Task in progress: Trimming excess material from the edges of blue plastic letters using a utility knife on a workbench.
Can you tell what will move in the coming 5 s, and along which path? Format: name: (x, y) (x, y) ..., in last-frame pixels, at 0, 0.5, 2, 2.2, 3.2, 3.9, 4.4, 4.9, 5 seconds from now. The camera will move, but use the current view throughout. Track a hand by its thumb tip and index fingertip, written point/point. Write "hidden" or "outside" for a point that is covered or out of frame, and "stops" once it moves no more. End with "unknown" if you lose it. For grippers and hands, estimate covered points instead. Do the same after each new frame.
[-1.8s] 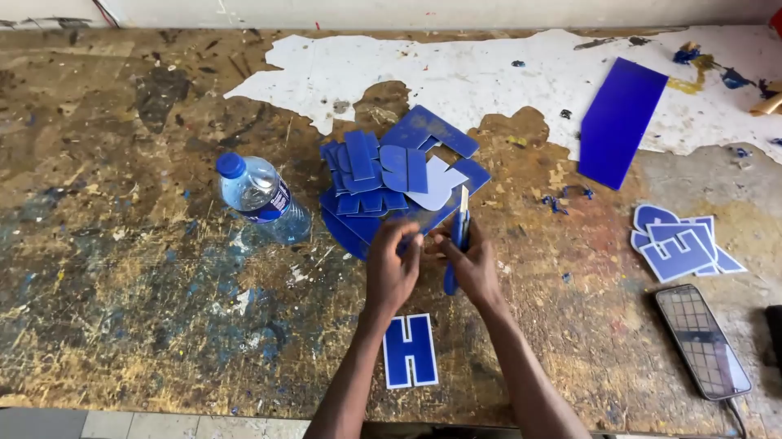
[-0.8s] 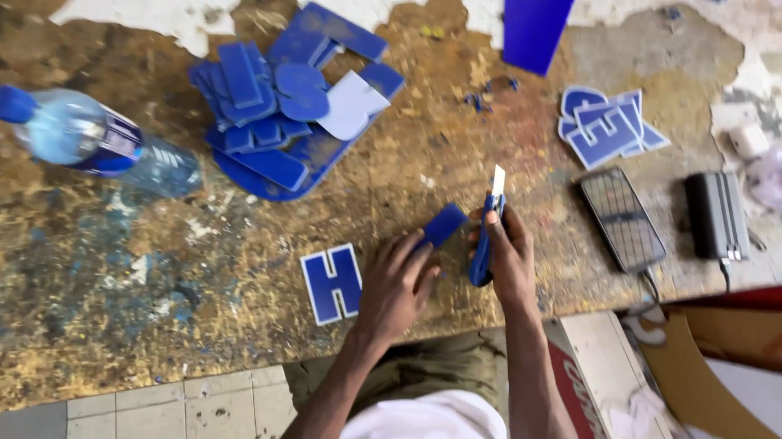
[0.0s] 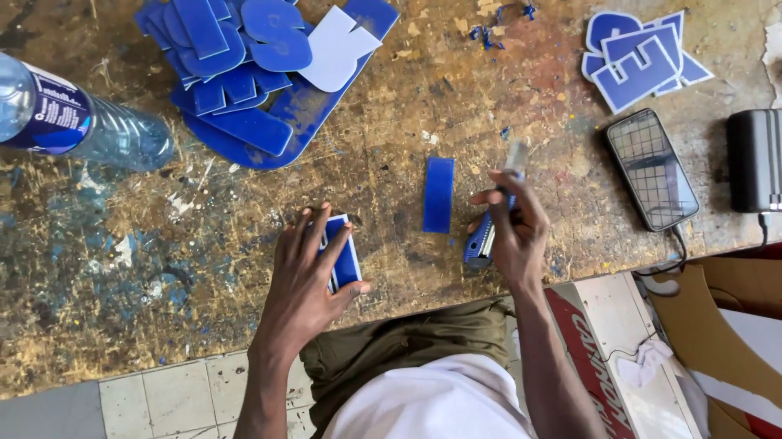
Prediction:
blue utility knife: (491, 219) (446, 216) (453, 203) (452, 202) (447, 194) (445, 198) (443, 192) stops
blue letter H with white border: (341, 254) (345, 252) (409, 194) (406, 193) stops
blue rectangular letter I: (437, 195) (408, 184) hidden hidden hidden hidden hidden hidden hidden
left hand: (368, 287)/(346, 228) (366, 287)/(358, 222) (416, 232)/(425, 151) (414, 233)/(424, 151) (409, 237)/(419, 152) (410, 235)/(417, 152) (406, 236)/(413, 154) (403, 235)/(414, 164) (404, 235)/(413, 165)
right hand: (495, 194)/(492, 173) (431, 200)/(431, 174) (440, 214)/(454, 150) (441, 213)/(460, 148) (436, 203)/(456, 136) (439, 204)/(455, 140) (430, 203)/(440, 151) (429, 199)/(432, 164) (428, 199)/(432, 166)

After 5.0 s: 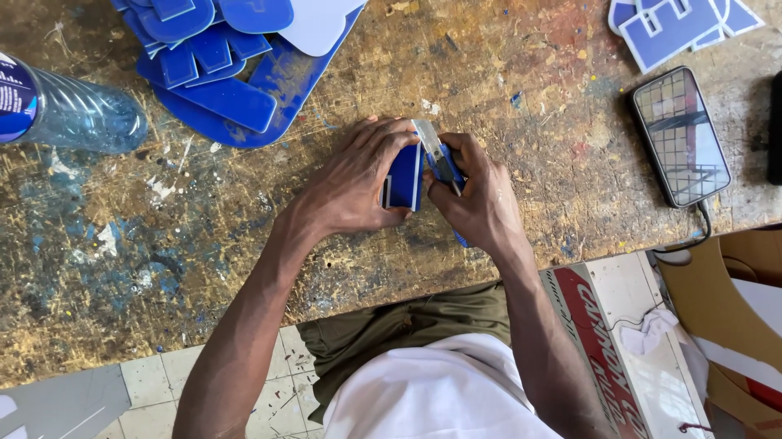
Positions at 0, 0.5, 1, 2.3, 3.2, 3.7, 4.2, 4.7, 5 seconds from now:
blue utility knife: (446, 173) (445, 172) (474, 183) (445, 189) (446, 190) (491, 191) (565, 217) (563, 234) (504, 204)
right hand: (432, 183)/(436, 146) (433, 181)/(437, 145) (464, 160)/(496, 127) (443, 166)/(443, 151) (443, 166)/(443, 151) (511, 161)/(514, 153) (556, 191)/(522, 161) (529, 197)/(509, 179) (452, 164)/(482, 157)

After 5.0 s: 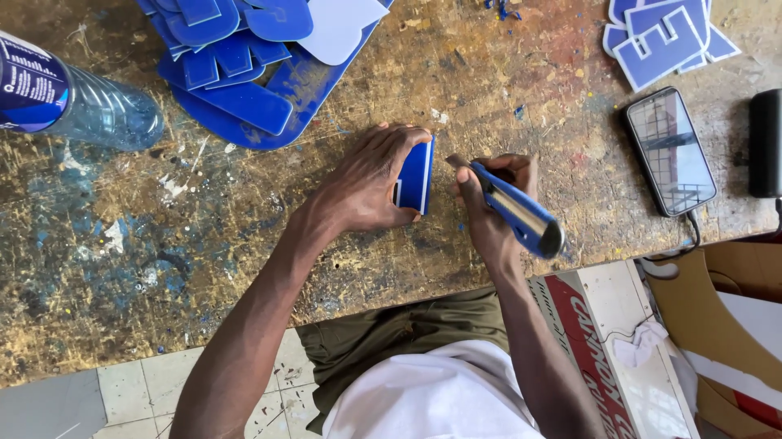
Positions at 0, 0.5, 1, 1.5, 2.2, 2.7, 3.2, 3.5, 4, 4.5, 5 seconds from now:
blue utility knife: (511, 207) (487, 186) (474, 193) (465, 194) (455, 214) (458, 233) (461, 273) (458, 276) (513, 253) (512, 233) (452, 237)
blue letter H with white border: (413, 178) (415, 177) (415, 178) (415, 181) (414, 182) (418, 183) (417, 182) (418, 179) (417, 178) (388, 188) (377, 194)
left hand: (412, 223)/(426, 142) (414, 223)/(428, 142) (412, 220)/(428, 141) (411, 219)/(428, 141) (411, 217)/(429, 142) (411, 219)/(432, 138) (413, 219)/(430, 141) (414, 221)/(430, 142) (411, 220)/(431, 138) (398, 231)/(410, 145) (390, 234)/(397, 151)
right hand: (461, 168)/(489, 163) (449, 172)/(465, 145) (450, 170)/(462, 148) (441, 168)/(445, 146) (437, 190)/(435, 169) (438, 211)/(434, 192) (438, 250)/(436, 230) (434, 252)/(434, 232) (483, 227)/(499, 207) (492, 215)/(511, 196) (420, 222)/(426, 199)

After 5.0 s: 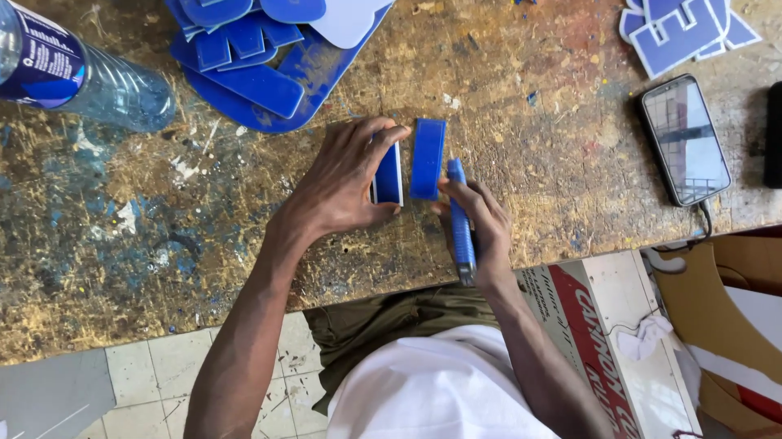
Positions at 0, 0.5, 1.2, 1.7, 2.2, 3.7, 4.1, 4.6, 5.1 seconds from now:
blue utility knife: (461, 219) (457, 180) (496, 156) (496, 200) (484, 204) (485, 203) (544, 234) (521, 212) (501, 191)
blue letter H with white border: (386, 176) (392, 173) (415, 212) (423, 184) (437, 176) (448, 170) stops
blue rectangular letter I: (428, 159) (426, 159) (454, 156) (449, 176) (454, 166) hidden hidden hidden hidden
left hand: (399, 217)/(408, 133) (398, 211)/(418, 129) (407, 247)/(440, 179) (428, 221)/(445, 135) (431, 217)/(463, 132) (434, 209)/(470, 125) stops
right hand: (429, 205)/(436, 180) (424, 198)/(437, 150) (473, 160)/(497, 124) (469, 186)/(487, 161) (460, 195)/(484, 166) (462, 195)/(485, 170) (520, 213)/(548, 202) (494, 190)/(518, 171) (478, 173)/(492, 157)

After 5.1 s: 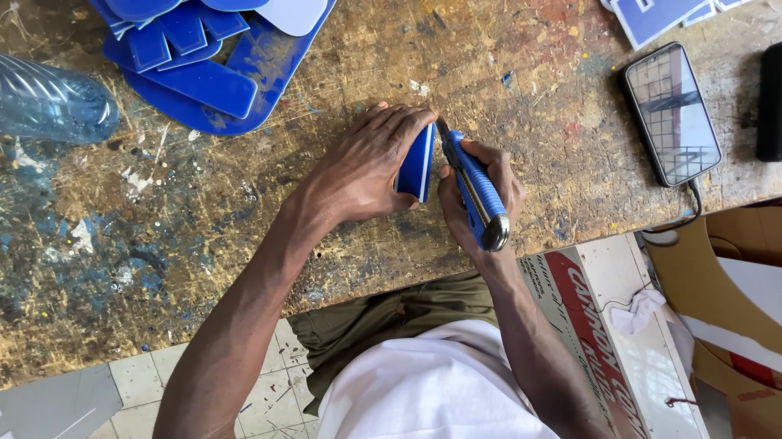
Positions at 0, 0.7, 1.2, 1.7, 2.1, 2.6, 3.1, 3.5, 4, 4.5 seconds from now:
blue utility knife: (474, 187) (462, 191) (462, 196) (466, 213) (465, 240) (470, 267) (504, 208) (503, 202) (479, 215) (470, 226)
blue letter H with white border: (415, 165) (417, 166) (416, 164) (417, 164) (415, 166) (411, 167) (364, 155) (293, 155) stops
blue rectangular letter I: hidden hidden (435, 157) (436, 155) (434, 154) (430, 158) (412, 160) (412, 160) (414, 162) (414, 155)
left hand: (409, 213)/(434, 114) (411, 206)/(435, 118) (419, 208)/(428, 151) (419, 204)/(426, 153) (419, 204)/(424, 156) (417, 206)/(422, 155) (377, 202)/(381, 132) (375, 217)/(386, 139) (427, 198)/(401, 130) (410, 200)/(420, 195)
right hand: (449, 168)/(462, 150) (440, 171)/(448, 155) (441, 174)/(451, 161) (439, 190)/(449, 175) (437, 219)/(449, 204) (437, 249)/(440, 233) (460, 226)/(497, 171) (547, 293)/(497, 159) (507, 228)/(490, 190) (463, 236)/(449, 206)

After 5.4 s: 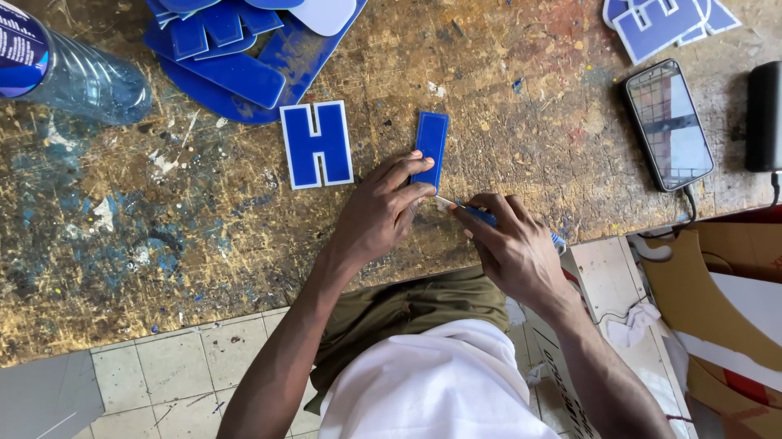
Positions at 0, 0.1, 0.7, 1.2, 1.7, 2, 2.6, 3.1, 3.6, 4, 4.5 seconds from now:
blue utility knife: (489, 221) (489, 219) (485, 219) (486, 218) (489, 215) (534, 157) (553, 176) stops
blue rectangular letter I: (429, 149) (429, 149) (430, 147) (430, 146) (431, 145) (430, 146) (434, 155) (430, 170) (431, 176) (438, 179) (446, 181)
thin strip of blue film: hidden hidden hidden hidden hidden hidden hidden (480, 130) (477, 128) (458, 140) (463, 169)
left hand: (420, 194)/(435, 195) (419, 194)/(436, 195) (416, 199)/(434, 196) (414, 197)/(440, 189) (436, 190)/(439, 185) (429, 183)/(435, 176) (432, 185)/(435, 163) (400, 196)/(430, 172) (406, 197)/(430, 179) (452, 177)/(447, 170) (444, 169)/(443, 171)
right hand: (476, 232)/(455, 211) (476, 232)/(453, 211) (476, 233)/(453, 209) (477, 229)/(456, 205) (479, 225)/(464, 200) (502, 167)/(500, 142) (450, 154)/(445, 157) (471, 138)/(469, 143) (470, 135)/(468, 140) (452, 151)/(453, 147) (467, 177)/(476, 132)

